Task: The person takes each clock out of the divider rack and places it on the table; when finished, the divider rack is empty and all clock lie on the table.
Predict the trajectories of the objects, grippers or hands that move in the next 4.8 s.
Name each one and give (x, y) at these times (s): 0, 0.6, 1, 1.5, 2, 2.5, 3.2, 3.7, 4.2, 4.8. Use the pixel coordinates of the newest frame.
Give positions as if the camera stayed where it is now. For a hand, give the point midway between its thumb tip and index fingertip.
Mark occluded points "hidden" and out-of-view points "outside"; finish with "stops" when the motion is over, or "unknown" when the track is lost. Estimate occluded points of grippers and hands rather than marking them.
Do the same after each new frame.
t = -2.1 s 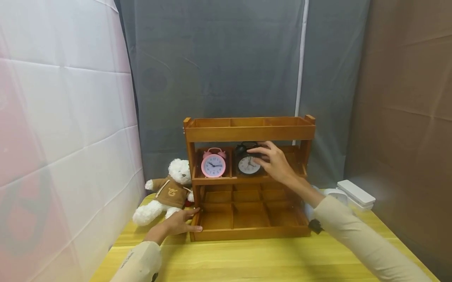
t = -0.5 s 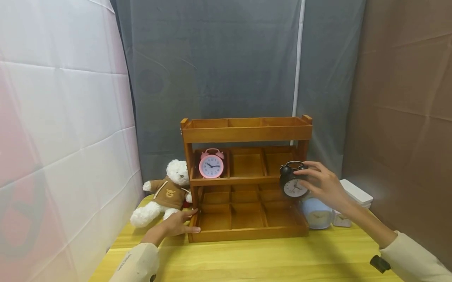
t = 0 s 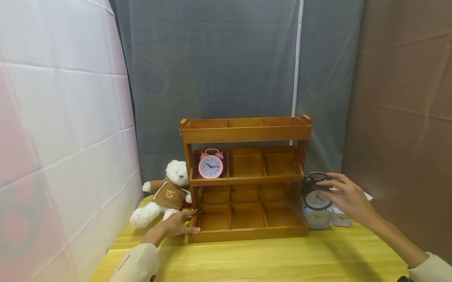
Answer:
black twin-bell alarm clock: (317, 193) (338, 210) (345, 224) (354, 230) stops
right hand: (310, 190) (330, 207) (337, 220) (345, 226) (348, 223) (336, 208) (297, 188) (269, 178) (243, 167) (216, 162)

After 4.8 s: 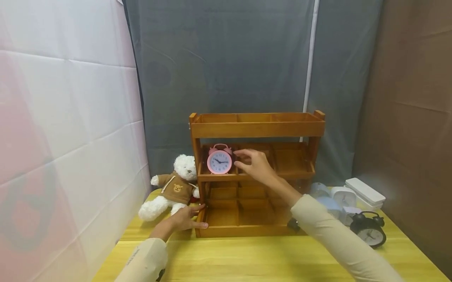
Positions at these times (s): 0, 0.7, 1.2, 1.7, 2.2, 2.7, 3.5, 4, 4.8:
pink twin-bell alarm clock: (220, 161) (218, 160) (217, 160) (218, 158) (230, 159) (245, 165) (274, 174) (294, 184) (324, 203)
right hand: (225, 158) (213, 157) (212, 158) (212, 155) (225, 154) (240, 161) (270, 170) (290, 180) (320, 198)

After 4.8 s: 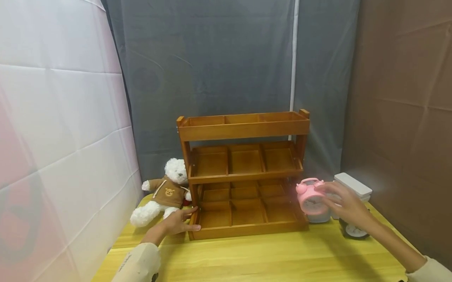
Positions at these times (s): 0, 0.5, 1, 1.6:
pink twin-bell alarm clock: (313, 199) (324, 218) (325, 227) (325, 227)
right hand: (308, 195) (318, 214) (318, 222) (319, 222)

